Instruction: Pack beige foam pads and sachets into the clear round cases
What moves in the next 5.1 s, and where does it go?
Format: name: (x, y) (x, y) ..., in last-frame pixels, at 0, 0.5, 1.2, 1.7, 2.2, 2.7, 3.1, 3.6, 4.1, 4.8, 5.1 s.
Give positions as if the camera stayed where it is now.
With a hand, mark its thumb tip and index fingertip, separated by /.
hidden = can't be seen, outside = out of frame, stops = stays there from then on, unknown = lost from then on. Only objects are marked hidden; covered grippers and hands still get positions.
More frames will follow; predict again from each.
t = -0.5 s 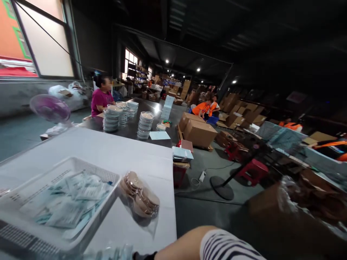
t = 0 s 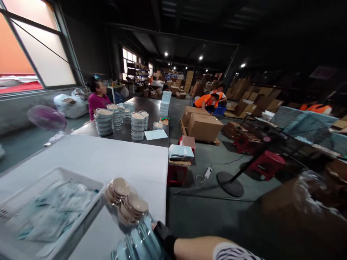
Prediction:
row of clear round cases: (138, 244) outside outside hidden hidden hidden hidden hidden hidden outside outside
right hand: (150, 228)/(149, 228) (150, 224)/(151, 221) outside outside unknown

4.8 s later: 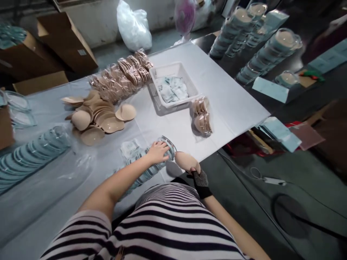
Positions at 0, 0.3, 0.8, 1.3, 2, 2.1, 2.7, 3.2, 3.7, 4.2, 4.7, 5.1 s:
row of clear round cases: (145, 165) (147, 166) (146, 169) (148, 172) (149, 168) (146, 168) (141, 171) stops
pair of beige foam pads: (176, 160) (187, 159) (175, 155) (173, 154) hidden hidden hidden hidden hidden hidden hidden hidden
white and teal sachet: hidden hidden hidden hidden (133, 152) (133, 150) (144, 163) (119, 152) (122, 147) (119, 148) hidden hidden
pair of beige foam pads: (112, 125) (112, 125) (112, 125) (112, 125) (112, 125) (112, 125) (112, 125) (112, 125) (114, 125) (116, 138) (137, 165) (156, 154)
left hand: (169, 156)/(172, 148) (169, 157)/(169, 149) (169, 161)/(167, 154) (170, 160)/(168, 156) (129, 150)/(130, 149) (130, 150)/(132, 150) (132, 161)/(138, 159) (119, 151)/(119, 149) (112, 123)/(112, 123) (112, 144)/(116, 137) (127, 153)/(140, 148) (143, 148)/(155, 145)

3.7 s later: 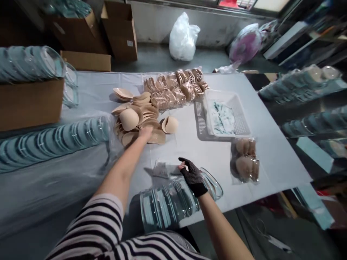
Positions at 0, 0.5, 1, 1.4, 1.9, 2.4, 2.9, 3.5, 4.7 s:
white and teal sachet: (167, 170) (183, 183) hidden hidden hidden hidden hidden hidden hidden
pair of beige foam pads: (155, 135) (182, 171) (196, 211) (213, 201) (213, 217) (202, 203) hidden hidden hidden
white and teal sachet: hidden hidden hidden (169, 175) (169, 175) (169, 175) (165, 172) (195, 215) (180, 170)
left hand: (155, 133)/(153, 131) (177, 177)/(176, 164) (183, 188)/(193, 184) (198, 186)/(208, 185) (198, 209)/(198, 199) (200, 213)/(197, 206) (164, 170)/(163, 163) (177, 204)/(180, 198) unknown
right hand: (181, 164)/(179, 163) (185, 178)/(182, 166) (201, 242)/(206, 204) (223, 217)/(221, 199) (221, 233)/(217, 220) (202, 210)/(202, 206) (203, 208)/(200, 207) (190, 186)/(188, 185) (184, 165)/(184, 164)

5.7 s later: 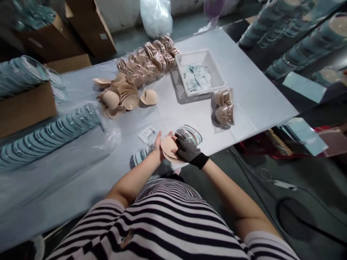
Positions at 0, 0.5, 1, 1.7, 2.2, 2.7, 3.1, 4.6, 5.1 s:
pair of beige foam pads: (169, 148) (171, 135) (186, 160) (184, 160) (180, 155) hidden hidden hidden hidden
white and teal sachet: (147, 135) (147, 135) (147, 135) (147, 135) (147, 135) (147, 135) (147, 135) (159, 130) (165, 144)
pair of beige foam pads: (130, 102) (130, 102) (130, 102) (130, 102) (130, 102) (130, 102) (130, 102) (130, 102) (140, 109)
left hand: (161, 132)/(172, 134) (166, 122)/(174, 126) (174, 159)/(174, 154) (172, 162)/(174, 154) (178, 162)/(175, 158) (177, 160)/(176, 157) (177, 160)/(176, 158) (144, 112)/(145, 115) unknown
right hand: (171, 150)/(170, 135) (174, 142)/(175, 127) (191, 167)/(192, 158) (188, 166)/(190, 157) (182, 162)/(185, 153) unknown

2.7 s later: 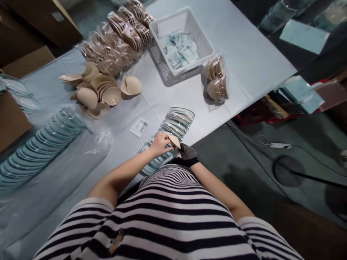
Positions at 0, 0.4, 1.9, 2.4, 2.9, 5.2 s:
row of clear round cases: (167, 140) (165, 140) (167, 140) (167, 140) (167, 140) (161, 148)
white and teal sachet: (139, 127) (139, 127) (150, 121) (160, 134) (155, 124) hidden
pair of beige foam pads: (111, 95) (111, 95) (111, 95) (122, 103) (141, 116) (164, 155)
left hand: (173, 149)/(172, 146) (174, 149)/(173, 147) (128, 105)/(130, 109) unknown

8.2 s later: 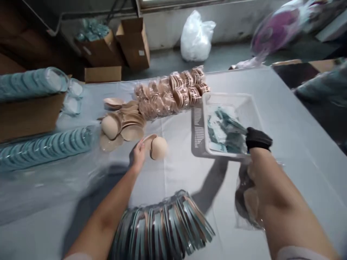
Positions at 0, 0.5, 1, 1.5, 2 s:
pair of beige foam pads: (157, 147) (102, 174) (62, 191) stops
bunch of white and teal sachets: (232, 124) (179, 137) (131, 165) stops
white and teal sachet: hidden hidden (154, 168) (132, 177) (122, 190)
left hand: (143, 143)/(143, 139) (109, 168)/(111, 166) (115, 195)/(111, 201) (125, 178)/(130, 177) (115, 184)/(120, 183)
right hand: (249, 134)/(245, 133) (190, 142)/(192, 138) (162, 157)/(162, 158) (128, 184)/(137, 179) (126, 186)/(131, 188)

